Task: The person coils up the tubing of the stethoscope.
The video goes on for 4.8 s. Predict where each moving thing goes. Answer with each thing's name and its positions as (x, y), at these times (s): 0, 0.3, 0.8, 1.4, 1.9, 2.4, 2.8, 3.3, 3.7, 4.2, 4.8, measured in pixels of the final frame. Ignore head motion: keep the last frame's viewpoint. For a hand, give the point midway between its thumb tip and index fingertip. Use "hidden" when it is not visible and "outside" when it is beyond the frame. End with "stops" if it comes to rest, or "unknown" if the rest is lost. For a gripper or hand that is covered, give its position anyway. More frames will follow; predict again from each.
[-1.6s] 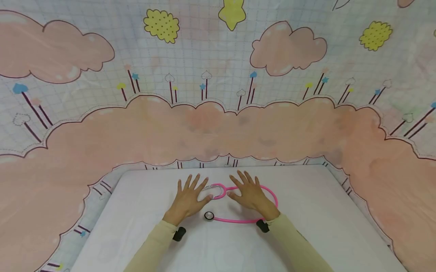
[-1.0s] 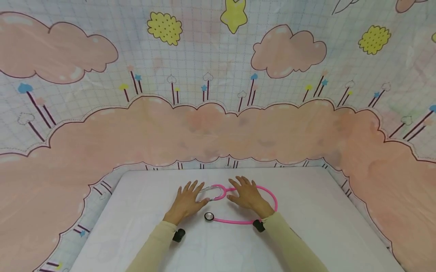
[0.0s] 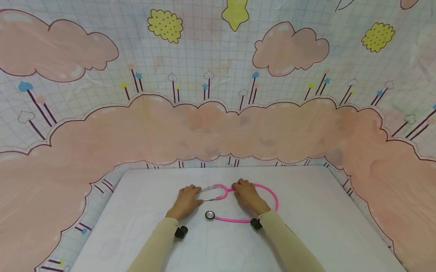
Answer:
pink stethoscope: (227, 190) (227, 193) (227, 191) (227, 188) (223, 182) (223, 181) (225, 180) (233, 193) (241, 202) (244, 208) (246, 206)
left hand: (198, 195) (198, 196) (199, 197) (203, 194) (199, 190) (198, 189) (200, 188) (206, 198) (213, 205) (220, 209) (222, 206)
right hand: (228, 192) (228, 192) (229, 190) (228, 188) (236, 186) (244, 181) (247, 175) (245, 176) (237, 178) (228, 180) (223, 187)

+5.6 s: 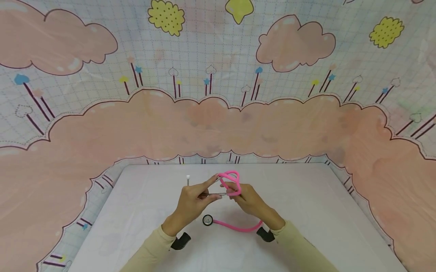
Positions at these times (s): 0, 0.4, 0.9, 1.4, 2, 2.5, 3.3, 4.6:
pink stethoscope: (232, 184) (221, 172) (212, 168) (215, 169) (224, 180) (229, 185) (238, 195) (243, 202)
left hand: (215, 187) (205, 177) (197, 173) (201, 174) (209, 182) (214, 188) (222, 197) (227, 202)
right hand: (220, 189) (221, 195) (228, 203) (229, 203) (236, 196) (238, 188) (234, 181) (231, 185)

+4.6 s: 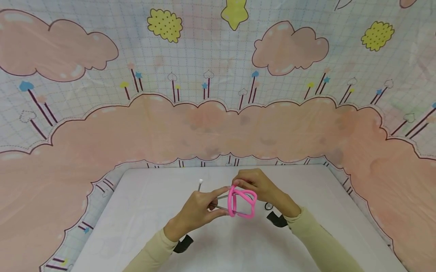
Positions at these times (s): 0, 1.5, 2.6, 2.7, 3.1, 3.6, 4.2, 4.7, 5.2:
pink stethoscope: (241, 202) (221, 180) (212, 175) (213, 175) (215, 178) (221, 183) (228, 193) (232, 196) (236, 203)
left hand: (226, 202) (207, 184) (200, 179) (200, 179) (203, 181) (208, 186) (215, 194) (219, 198) (223, 203)
right hand: (229, 186) (229, 193) (229, 209) (228, 211) (226, 215) (226, 216) (229, 205) (231, 197) (228, 191)

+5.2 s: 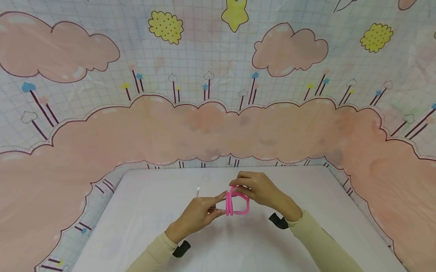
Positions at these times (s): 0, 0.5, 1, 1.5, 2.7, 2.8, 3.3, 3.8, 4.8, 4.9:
pink stethoscope: (236, 203) (238, 206) (235, 202) (231, 193) (220, 179) (219, 178) (218, 180) (219, 182) (224, 187) (225, 188)
left hand: (223, 204) (224, 206) (221, 202) (219, 195) (209, 182) (208, 181) (206, 183) (207, 186) (212, 191) (212, 191)
right hand: (228, 191) (226, 191) (225, 189) (221, 186) (221, 190) (221, 191) (218, 199) (218, 199) (228, 194) (228, 193)

